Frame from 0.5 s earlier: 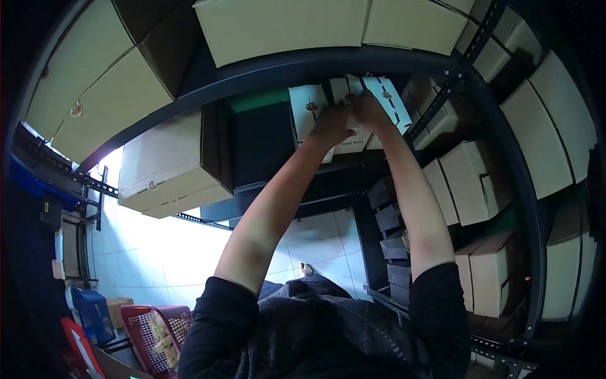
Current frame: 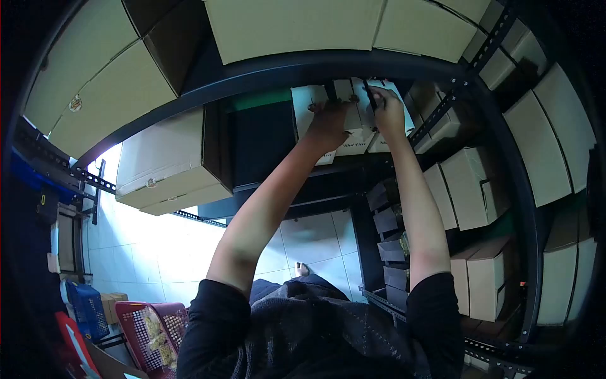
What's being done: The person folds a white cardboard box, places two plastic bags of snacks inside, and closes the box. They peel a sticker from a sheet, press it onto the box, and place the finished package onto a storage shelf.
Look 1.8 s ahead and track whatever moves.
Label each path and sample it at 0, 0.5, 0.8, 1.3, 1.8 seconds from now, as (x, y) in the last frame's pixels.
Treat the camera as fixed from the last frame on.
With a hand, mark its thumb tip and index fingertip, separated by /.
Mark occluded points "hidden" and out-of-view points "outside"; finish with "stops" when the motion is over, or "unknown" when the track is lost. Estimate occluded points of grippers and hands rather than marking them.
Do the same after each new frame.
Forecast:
left hand: (348, 139)/(352, 109) (215, 226)/(197, 207) (169, 301)/(148, 295) outside outside
right hand: (379, 100)/(372, 86) (269, 178)/(265, 152) (187, 251)/(169, 235) (153, 356)/(133, 349) outside

